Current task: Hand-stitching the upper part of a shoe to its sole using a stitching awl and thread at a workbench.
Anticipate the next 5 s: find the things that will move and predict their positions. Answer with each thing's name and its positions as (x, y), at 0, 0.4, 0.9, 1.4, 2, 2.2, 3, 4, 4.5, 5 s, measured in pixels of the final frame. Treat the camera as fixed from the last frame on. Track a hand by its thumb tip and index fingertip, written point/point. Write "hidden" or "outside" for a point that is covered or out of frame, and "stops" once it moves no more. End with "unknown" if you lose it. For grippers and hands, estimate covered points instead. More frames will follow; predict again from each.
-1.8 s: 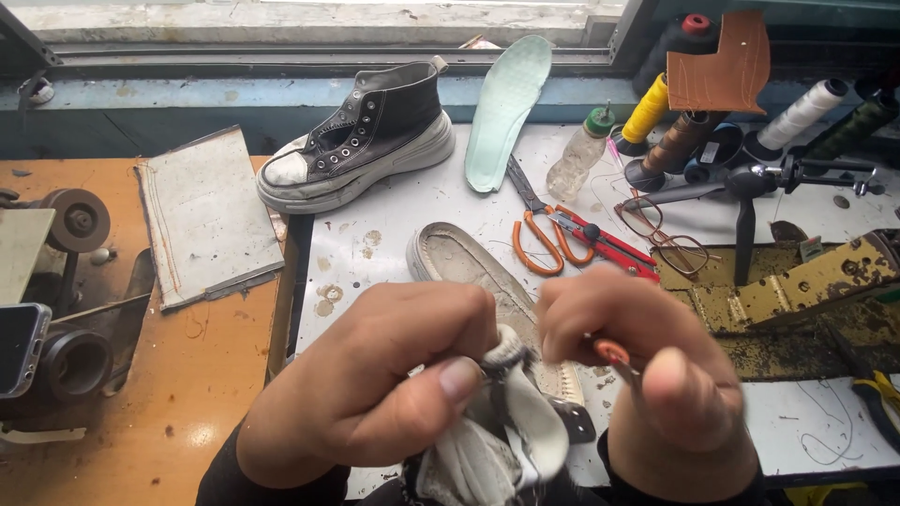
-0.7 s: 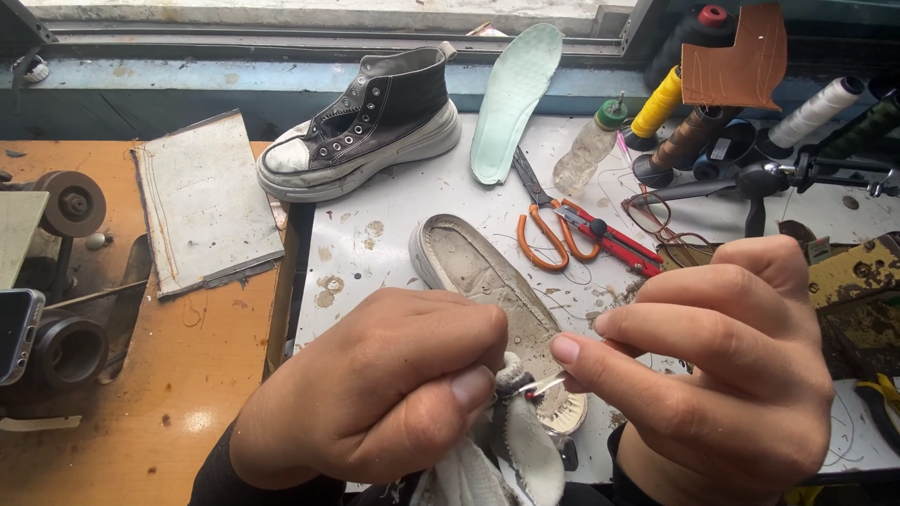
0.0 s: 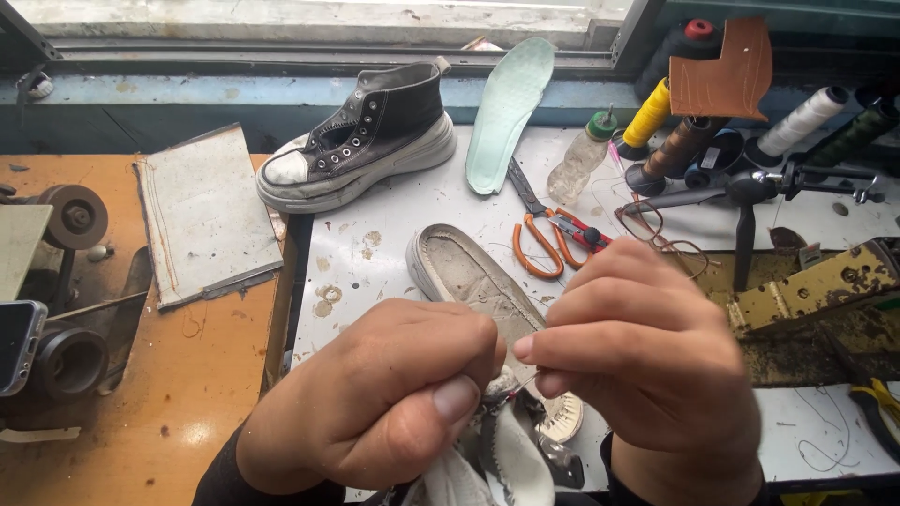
black canvas shoe upper with grey lining: (492, 461) (480, 456) (468, 453) (476, 436) (472, 450) (465, 439) (467, 431) (503, 282) (502, 311) (502, 321)
orange-handled seam ripper: (523, 387) (516, 389) (503, 385) (497, 369) (504, 388) (498, 364) (508, 388) (592, 301) (564, 314) (558, 321)
left hand: (467, 383)/(439, 403) (449, 390)/(416, 408) (445, 376)/(432, 402) (454, 346)/(433, 378) (456, 377)/(425, 401) (441, 358)/(420, 382) (474, 329)/(455, 362) (495, 312)/(475, 291) (498, 298)/(489, 291) (478, 306)/(476, 307)
right hand: (542, 362)/(519, 355) (516, 382)/(513, 358) (518, 393)/(505, 366) (517, 383)/(512, 354) (507, 419)/(512, 372) (504, 377)/(494, 348) (511, 371)/(513, 364) (527, 284)/(523, 237) (530, 305)/(531, 265) (526, 311)/(520, 269)

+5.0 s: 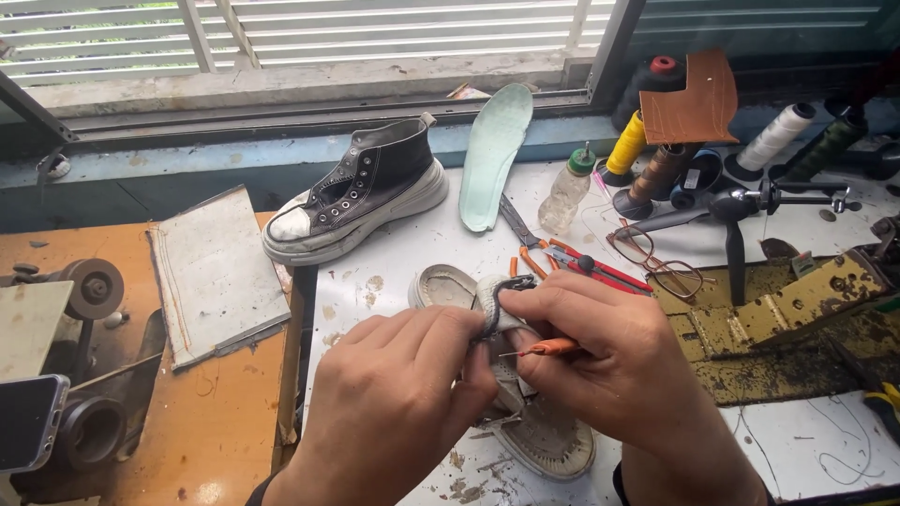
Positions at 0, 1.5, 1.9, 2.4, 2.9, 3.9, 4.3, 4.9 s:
black canvas shoe upper with grey lining: (495, 351) (474, 413) (459, 426) (449, 443) (448, 430) (447, 433) (478, 427) (484, 365)
orange-handled seam ripper: (548, 347) (528, 352) (509, 366) (492, 382) (495, 360) (482, 371) (533, 349) (594, 326)
left hand: (470, 339)/(469, 340) (452, 351)/(456, 353) (438, 344)/(420, 379) (430, 348)/(411, 390) (431, 328)/(409, 369) (440, 328)/(407, 375) (476, 330)/(458, 364) (464, 400)/(447, 315)
right hand: (517, 340)/(508, 300) (571, 337)/(538, 346) (569, 404)/(516, 356) (524, 388)/(495, 377) (521, 362)/(500, 352) (493, 388)/(504, 368) (560, 370)/(551, 341) (539, 330)/(533, 300)

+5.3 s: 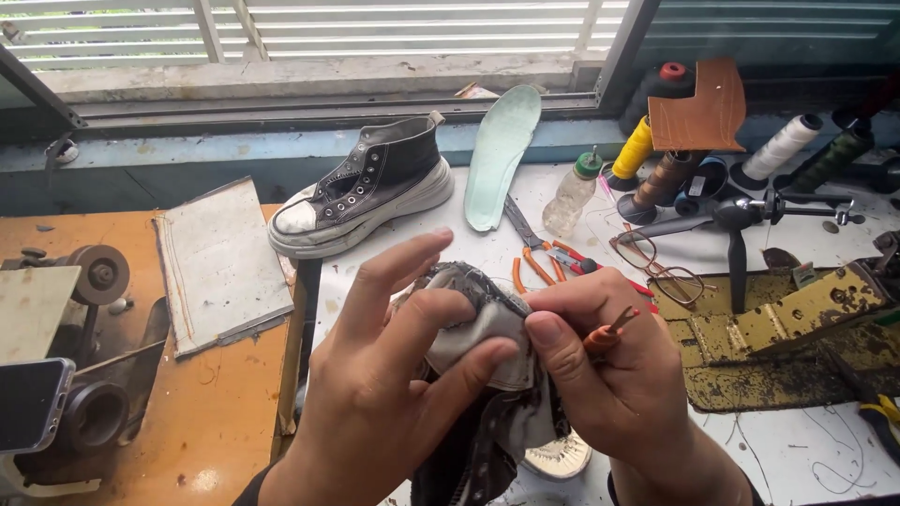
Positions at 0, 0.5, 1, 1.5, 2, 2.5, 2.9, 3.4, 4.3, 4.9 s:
black canvas shoe upper with grey lining: (489, 379) (473, 361) (498, 350) (491, 367) (482, 352) (468, 352) (466, 345) (462, 348) (457, 351) (553, 449)
orange-handled seam ripper: (605, 336) (596, 352) (585, 338) (597, 288) (604, 411) (511, 325) (507, 325) (503, 331) (492, 316) (727, 152)
left hand: (500, 347)/(463, 320) (468, 304)/(441, 318) (484, 331)/(456, 292) (478, 329)/(465, 320) (462, 311)/(437, 310) (454, 316)/(430, 319) (452, 318)/(432, 321) (446, 331)/(429, 330) (458, 335)/(422, 338) (536, 430)/(509, 403)
right hand: (549, 319)/(538, 309) (514, 336)/(527, 315) (540, 316)/(505, 291) (544, 296)/(524, 292) (575, 422)/(602, 372) (525, 357)/(526, 340) (524, 352)/(526, 338) (516, 355)/(520, 339) (506, 332)/(533, 318) (697, 194)/(715, 223)

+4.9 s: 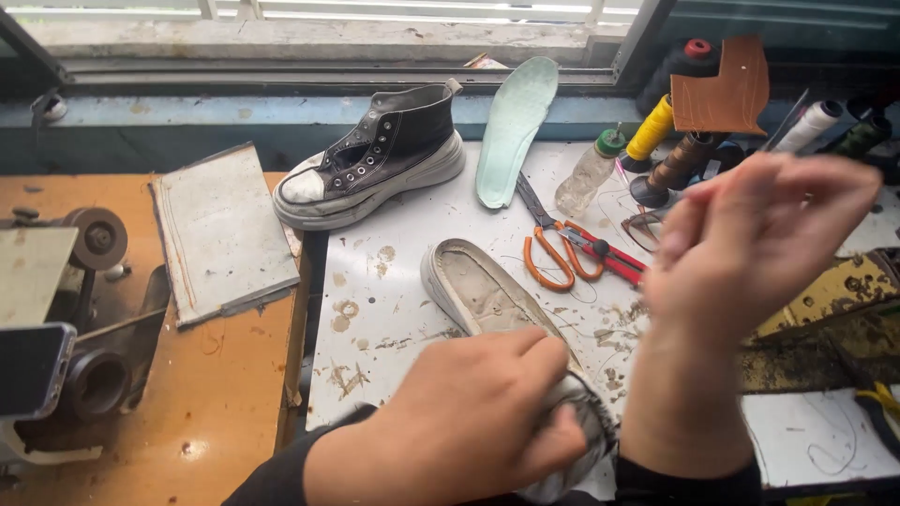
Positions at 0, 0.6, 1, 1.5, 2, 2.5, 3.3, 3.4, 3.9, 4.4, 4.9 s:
black canvas shoe upper with grey lining: (574, 429) (498, 390) (517, 407) (528, 423) (511, 393) (499, 386) (500, 385) (500, 389) (500, 397) (500, 402) (503, 406)
orange-handled seam ripper: (780, 129) (561, 369) (558, 349) (570, 367) hidden hidden hidden hidden hidden hidden hidden
left hand: (557, 409)/(529, 383) (519, 372)/(486, 350) (524, 368)/(488, 369) (507, 376)/(486, 401) (492, 348)/(476, 357) (474, 341)/(472, 368) (495, 367)/(473, 369) (496, 373)/(470, 369) (496, 380)/(476, 368) (498, 384)/(476, 372) (501, 387)/(481, 375)
right hand: (743, 173)/(761, 204) (531, 376)/(560, 381) (540, 358)/(555, 374) (558, 390)/(564, 403) (556, 392)/(552, 383) (539, 383)/(520, 369) (541, 384)/(524, 367) (540, 386)/(523, 367) (536, 389)/(522, 370) (539, 397)/(522, 373) (530, 386)/(525, 367)

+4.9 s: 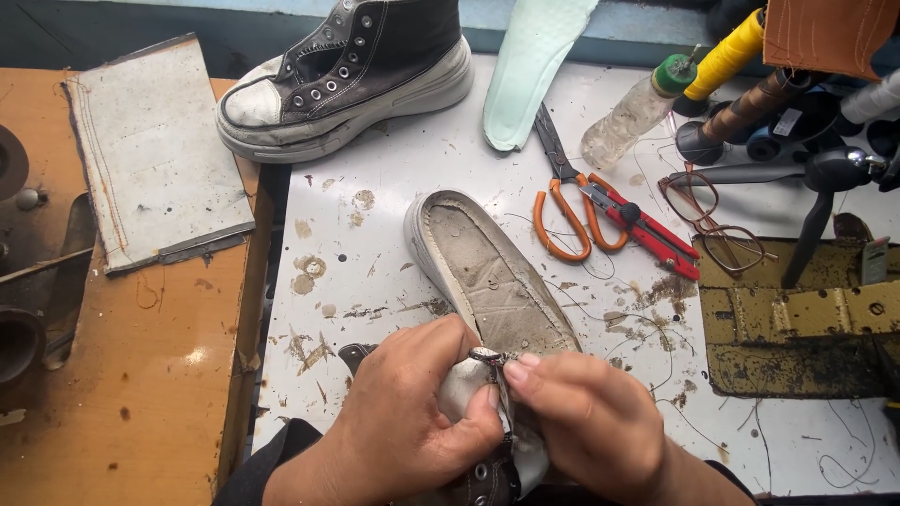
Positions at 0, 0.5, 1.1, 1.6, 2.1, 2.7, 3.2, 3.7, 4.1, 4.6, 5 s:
black canvas shoe upper with grey lining: (485, 422) (521, 439) (505, 449) (509, 462) (504, 419) (484, 410) (480, 417) (480, 414) (478, 412) (479, 414) (483, 429)
orange-handled seam ripper: hidden hidden (573, 395) (584, 411) (632, 375) (507, 389) hidden hidden hidden hidden (515, 396)
left hand: (486, 396)/(462, 378) (516, 398)/(499, 373) (498, 382)/(488, 375) (501, 457)/(472, 457) (491, 392)/(476, 391) (470, 371)/(468, 375) (469, 386)/(454, 384) (467, 386)/(457, 383) (472, 379)/(466, 368) (476, 397)/(466, 374) (477, 409)/(458, 403)
right hand: (523, 398)/(519, 378) (598, 360)/(601, 301) (525, 396)/(560, 401) (549, 438)/(572, 452) (622, 406)/(627, 366) (529, 409)/(509, 394) (533, 402)/(518, 387) (536, 412)/(523, 390) (526, 404)/(521, 386) (526, 420)/(522, 392) (531, 406)/(511, 391)

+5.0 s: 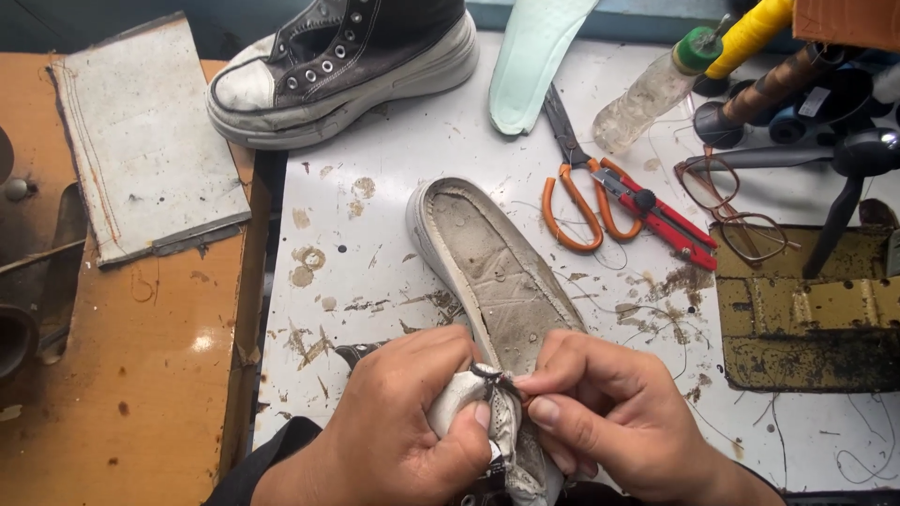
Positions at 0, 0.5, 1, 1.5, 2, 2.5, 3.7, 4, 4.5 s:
black canvas shoe upper with grey lining: (489, 433) (496, 430) (478, 415) (473, 394) (469, 399) (477, 395) (478, 383) (495, 360) (500, 317)
orange-handled seam ripper: (523, 398) (541, 284) (553, 202) stops
left hand: (483, 412)/(463, 405) (505, 407)/(472, 390) (477, 334)/(450, 330) (475, 302)/(463, 295) (476, 305)/(456, 302) (478, 305)/(464, 302) (478, 306)/(462, 304) (484, 308)/(470, 305) (482, 301)/(475, 291)
right hand: (540, 409)/(520, 392) (547, 367)/(545, 349) (537, 248)/(527, 241) (542, 239)/(539, 241) (549, 231)/(544, 233) (551, 230)/(546, 233) (539, 229)/(535, 235) stops

